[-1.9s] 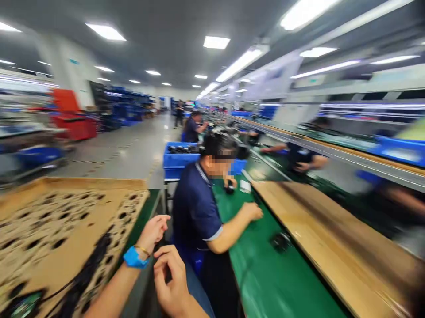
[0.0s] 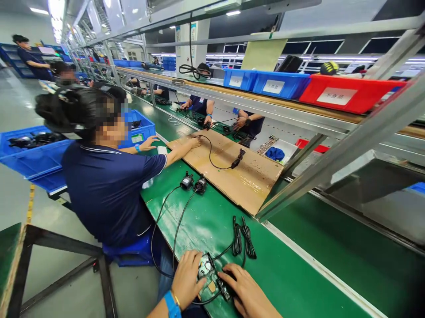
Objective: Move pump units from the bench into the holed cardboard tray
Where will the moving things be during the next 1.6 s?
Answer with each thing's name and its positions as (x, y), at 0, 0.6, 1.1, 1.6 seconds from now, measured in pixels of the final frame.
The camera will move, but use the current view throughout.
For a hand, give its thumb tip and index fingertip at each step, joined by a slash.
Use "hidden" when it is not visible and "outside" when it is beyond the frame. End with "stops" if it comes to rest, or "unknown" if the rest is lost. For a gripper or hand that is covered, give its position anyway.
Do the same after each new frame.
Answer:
black pump unit with cable and circuit box: (199, 281) (212, 291) (229, 304) (218, 304)
black pump unit with cable and circuit box: (205, 266) (223, 277) (223, 270) (223, 270)
left hand: (204, 280)/(204, 254) (216, 292)/(220, 279) outside/(227, 298) outside/(220, 293)
right hand: (244, 301)/(220, 276) (245, 277)/(241, 263) (265, 289)/(254, 270) (245, 297)/(238, 286)

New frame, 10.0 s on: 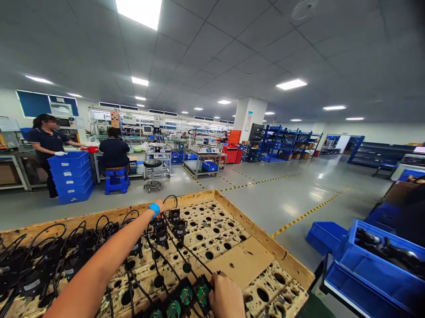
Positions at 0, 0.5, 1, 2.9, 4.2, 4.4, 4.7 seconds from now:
right hand: (220, 291)/(213, 286) (221, 293)/(217, 290) (214, 287)/(212, 288) (220, 290)/(217, 280) (220, 298)/(217, 290) (222, 297)/(218, 288) outside

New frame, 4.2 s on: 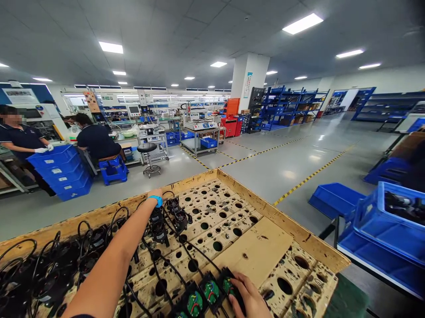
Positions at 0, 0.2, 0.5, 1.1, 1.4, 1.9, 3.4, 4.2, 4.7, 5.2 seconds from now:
black pump unit with cable and circuit box: (228, 284) (230, 287) (231, 286) (228, 278) (228, 278) (227, 278) (210, 287) (220, 276) (233, 274) (227, 280)
left hand: (169, 194)/(165, 192) (166, 195)/(163, 194) (186, 214)/(187, 203) (230, 284)/(228, 260) (230, 284)/(227, 260) (234, 293)/(227, 261) unknown
right hand: (234, 293)/(229, 282) (236, 295)/(231, 281) outside outside/(261, 309) (280, 299)/(261, 282) (258, 279)/(255, 272) (206, 276)/(211, 269) (217, 278)/(221, 263) (219, 275)/(227, 273) (223, 279)/(221, 264)

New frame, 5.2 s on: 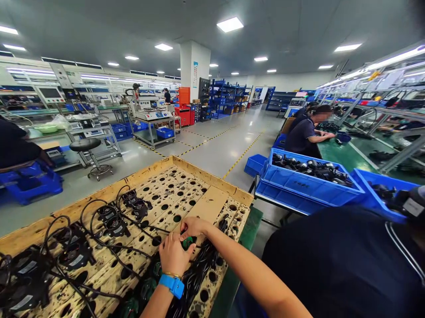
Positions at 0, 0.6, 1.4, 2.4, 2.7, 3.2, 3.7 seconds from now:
left hand: (189, 243)/(181, 239) (187, 243)/(180, 238) (163, 233)/(152, 219) outside outside outside unknown
right hand: (183, 242)/(182, 233) (182, 241)/(181, 232) (192, 237)/(191, 234) outside unknown

